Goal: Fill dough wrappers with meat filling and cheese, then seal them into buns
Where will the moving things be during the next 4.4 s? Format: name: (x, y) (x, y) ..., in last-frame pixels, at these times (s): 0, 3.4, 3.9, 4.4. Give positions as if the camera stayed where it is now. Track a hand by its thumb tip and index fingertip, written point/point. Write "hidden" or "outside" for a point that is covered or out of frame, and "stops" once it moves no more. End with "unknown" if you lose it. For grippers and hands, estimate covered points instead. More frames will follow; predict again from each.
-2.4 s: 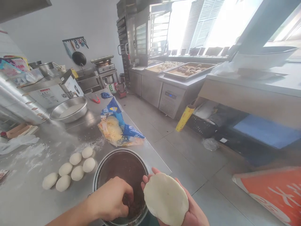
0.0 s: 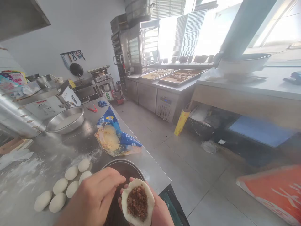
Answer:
round dough wrapper: (138, 203) hidden hidden (132, 195)

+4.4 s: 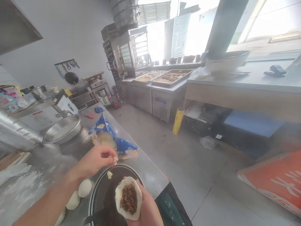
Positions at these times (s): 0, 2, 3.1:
round dough wrapper: (128, 198) (138, 208) (134, 214)
pinch of shredded cheese: (115, 160) (138, 208) (134, 217)
left hand: (115, 160)/(116, 159) (116, 190)/(119, 194) (124, 207)/(136, 201)
right hand: (134, 175)/(125, 178) (141, 182)/(133, 181) (134, 184)/(126, 184)

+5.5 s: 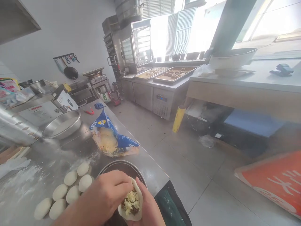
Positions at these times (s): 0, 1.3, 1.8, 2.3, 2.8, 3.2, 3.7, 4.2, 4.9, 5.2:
round dough wrapper: (131, 202) hidden hidden outside outside outside outside outside outside outside
pinch of shredded cheese: (131, 201) hidden hidden outside outside outside outside outside outside outside

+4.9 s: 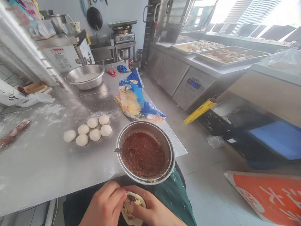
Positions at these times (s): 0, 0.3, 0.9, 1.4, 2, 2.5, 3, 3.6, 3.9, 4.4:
round dough wrapper: (133, 208) (133, 207) (132, 206) (134, 201) (135, 202) (134, 200) (133, 199) (132, 201) (134, 201) (135, 204)
left hand: (122, 195)/(128, 196) (122, 195)/(128, 195) (123, 197)/(131, 197) (124, 193)/(131, 191) (125, 197)/(134, 190) (125, 194)/(132, 193) (125, 196)/(134, 188) (126, 197)/(134, 187) (125, 197)/(133, 190) (124, 197)/(132, 194)
right hand: (128, 212)/(123, 200) (127, 200)/(123, 195) (128, 206)/(126, 202) (129, 196)/(125, 196) (129, 201)/(128, 200) (131, 197)/(128, 194) (128, 192)/(125, 194) (130, 197)/(125, 192) (135, 180)/(128, 192) (131, 180)/(126, 190)

